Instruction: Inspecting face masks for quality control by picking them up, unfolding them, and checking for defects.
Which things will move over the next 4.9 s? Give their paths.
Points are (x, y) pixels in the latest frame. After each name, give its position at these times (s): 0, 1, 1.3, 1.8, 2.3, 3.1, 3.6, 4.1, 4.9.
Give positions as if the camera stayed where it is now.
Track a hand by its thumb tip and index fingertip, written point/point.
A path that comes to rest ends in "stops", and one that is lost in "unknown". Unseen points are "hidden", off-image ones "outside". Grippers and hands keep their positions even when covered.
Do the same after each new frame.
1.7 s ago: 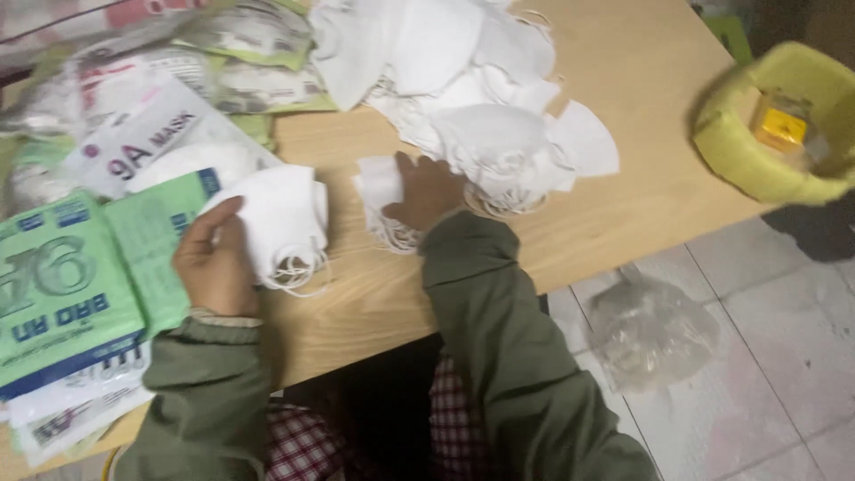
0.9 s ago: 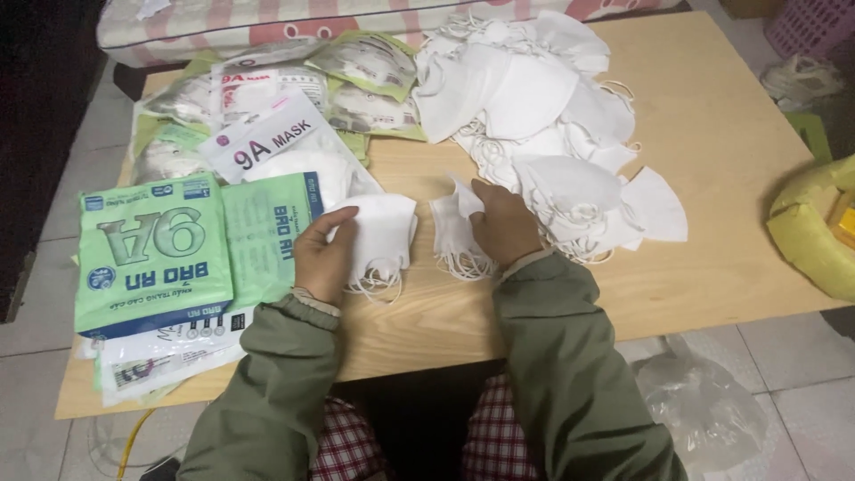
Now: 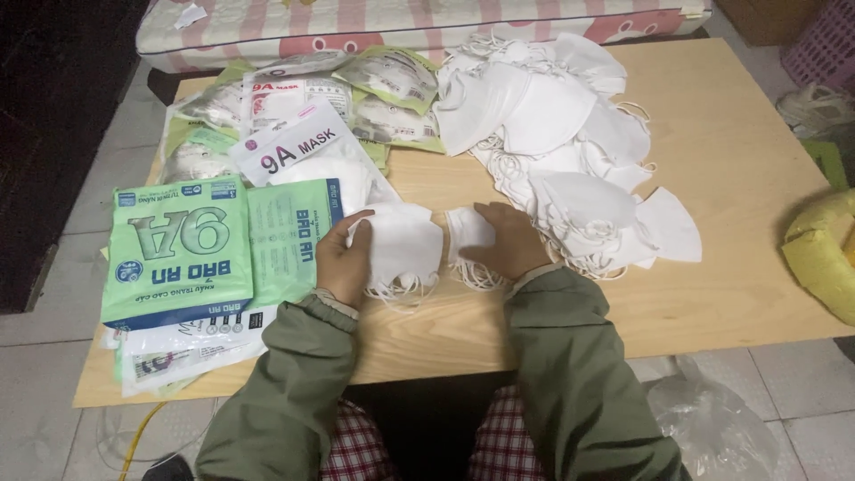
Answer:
stack of white face masks: (401, 249) (400, 261) (401, 263) (406, 258) (409, 259) (409, 266) (413, 262) stops
white folded face mask: (472, 232) (407, 241) (402, 250) hidden hidden hidden hidden hidden hidden
white folded face mask: hidden (495, 236) (495, 236) (473, 236) (470, 235) (408, 251) hidden hidden hidden
white folded face mask: hidden hidden hidden hidden hidden (481, 233) (481, 233) (470, 234) (477, 196)
left hand: (360, 227)/(368, 215) (372, 228)/(379, 218) (380, 226)/(382, 219) (375, 232)/(376, 209) (375, 238)/(387, 222) (370, 229)/(377, 225) stops
right hand: (462, 252)/(476, 203) (430, 230)/(421, 213) (392, 284)/(384, 253) (475, 260)/(472, 228) (491, 218)/(484, 200) (441, 244)/(436, 225) (488, 256)/(476, 230) (491, 250)/(484, 237) (513, 196)/(511, 175)

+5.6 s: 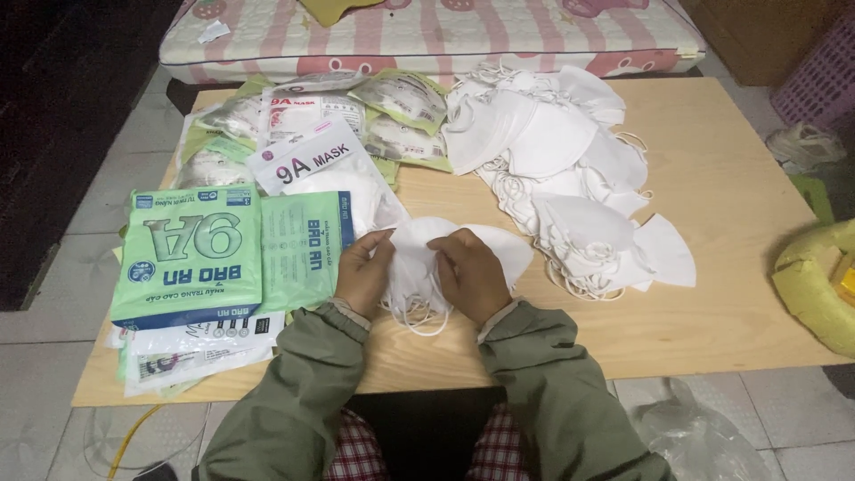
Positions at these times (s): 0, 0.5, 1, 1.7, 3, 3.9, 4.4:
white folded face mask: (508, 250) (508, 250) (486, 245) (492, 210) (414, 251) hidden hidden
left hand: (381, 237)/(392, 234) (391, 238)/(391, 236) (389, 239)/(392, 237) (391, 238)/(390, 237) (385, 238)/(368, 210) (387, 248)/(400, 234) (388, 249)/(401, 235)
right hand: (443, 255)/(429, 246) (465, 249)/(455, 235) (499, 267)/(496, 258) (505, 226)/(505, 220) (480, 269)/(483, 245) (499, 264)/(497, 260) (497, 269)/(495, 266)

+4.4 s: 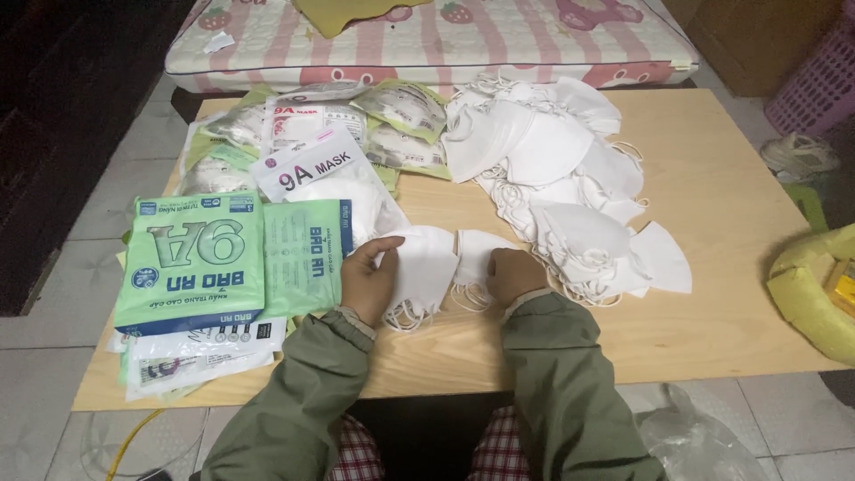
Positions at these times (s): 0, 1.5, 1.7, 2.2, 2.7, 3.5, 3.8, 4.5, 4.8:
white folded face mask: (478, 254) (420, 265) hidden hidden hidden hidden hidden hidden hidden
white folded face mask: hidden (475, 261) (475, 261) (475, 261) (476, 260) (475, 257) (468, 234) (477, 218) (456, 235)
left hand: (389, 256)/(402, 242) (390, 247)/(398, 243) (391, 248)/(397, 243) (391, 249)/(398, 243) (392, 249)/(400, 243) (391, 250)/(399, 243) (389, 246)/(397, 240) (385, 244)/(395, 242) (393, 239)/(400, 243)
right hand: (497, 276)/(494, 273) (470, 283)/(481, 253) (473, 280)/(489, 243) (475, 279)/(494, 243) (478, 279)/(487, 259) (484, 269)/(488, 256) (483, 241)/(489, 224) (492, 229)/(499, 211) (484, 238)/(485, 220)

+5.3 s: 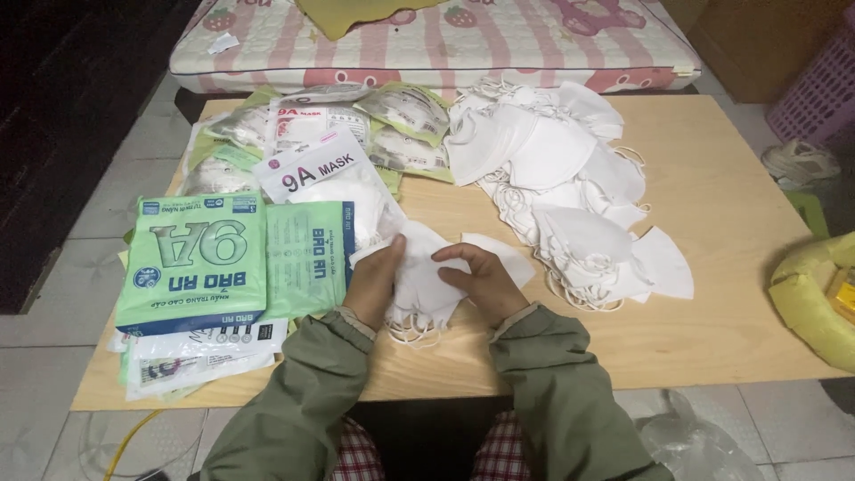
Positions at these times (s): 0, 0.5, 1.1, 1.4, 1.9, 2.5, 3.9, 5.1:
white folded face mask: (502, 259) (502, 259) (502, 259) (483, 256) (478, 264) (480, 246) (475, 218) (439, 264)
left hand: (397, 243)/(403, 254) (416, 258)/(417, 258) (410, 257)/(413, 264) (400, 254)/(402, 257) (400, 253)/(403, 256) (398, 248)/(401, 253) (388, 245)/(395, 248) (419, 258)/(422, 258)
right hand: (444, 272)/(437, 257) (450, 287)/(438, 279) (447, 290)/(439, 283) (472, 283)/(478, 257) (484, 286)/(481, 275) (492, 254)/(495, 246) (494, 240)/(494, 227) (460, 259)/(455, 248)

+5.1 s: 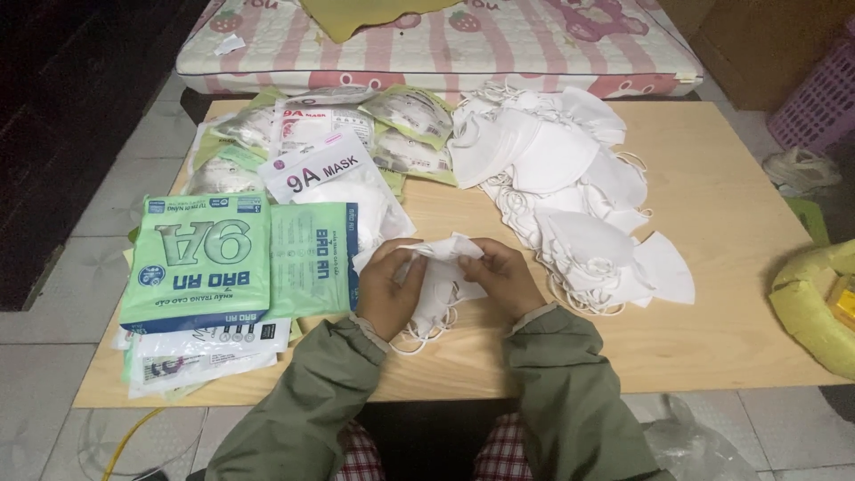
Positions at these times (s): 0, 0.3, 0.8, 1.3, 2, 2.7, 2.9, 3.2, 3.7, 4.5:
stack of white face masks: (427, 297) (427, 297) (421, 294) (415, 294) (430, 298) (420, 279) stops
white folded face mask: (442, 265) (442, 262) (446, 259) (422, 274) (445, 285) (421, 258) (423, 257) (424, 259) (410, 252) hidden
white folded face mask: (465, 264) (465, 264) (465, 264) (465, 264) (465, 264) (467, 252) (471, 251) (470, 253) (486, 251) (422, 254)
left hand: (423, 259)/(426, 259) (417, 254)/(420, 257) (400, 245)/(401, 248) (376, 239)/(377, 228) (424, 264)/(438, 257) (387, 243)/(389, 220) (387, 240)/(389, 221) (387, 242)/(390, 224) (376, 237)/(380, 225) (407, 252)/(407, 235)
right hand: (463, 260)/(458, 249) (468, 259)/(461, 253) (500, 231)/(495, 228) (459, 263)/(452, 255) (462, 263)/(456, 260) (450, 277)/(461, 250) (434, 295)/(450, 268) (455, 286)/(463, 269) (490, 249)/(499, 253) (419, 290)/(417, 266)

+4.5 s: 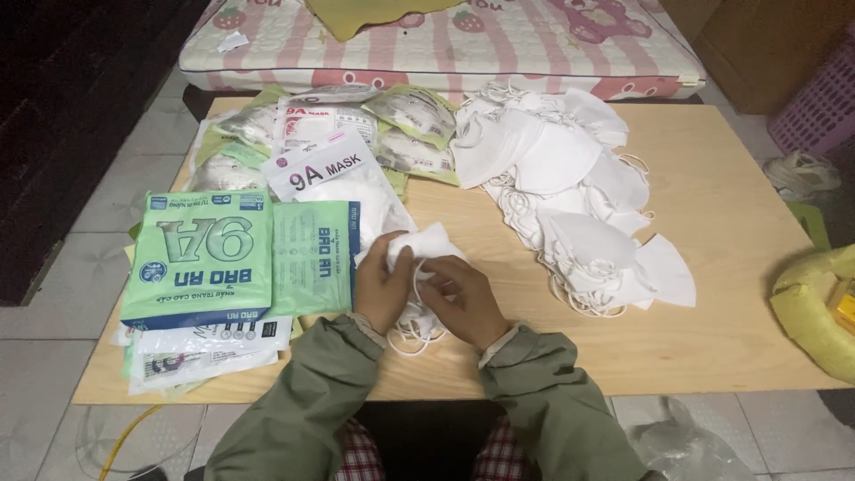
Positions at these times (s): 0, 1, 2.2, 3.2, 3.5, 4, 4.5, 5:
stack of white face masks: (419, 278) (378, 238) (414, 283) (416, 277) (413, 273) (409, 271) stops
small pile of white face masks: hidden (442, 270) (452, 259) (466, 269) stops
white folded face mask: hidden hidden (485, 247) (483, 253) (495, 246) (439, 267) (426, 273) (456, 308)
left hand: (409, 251)/(409, 235) (352, 230)/(337, 209) (389, 266)/(403, 247) (388, 263)/(402, 249) (385, 258)/(399, 245) (389, 255)/(401, 239) (387, 243)/(385, 231) (365, 222)/(387, 229)
right hand: (420, 289)/(419, 265) (412, 314)/(404, 291) (496, 263)/(512, 238) (489, 269)/(500, 255) (515, 228)/(518, 225) (457, 252)/(453, 253) (436, 262)/(437, 247) (466, 285)/(460, 278)

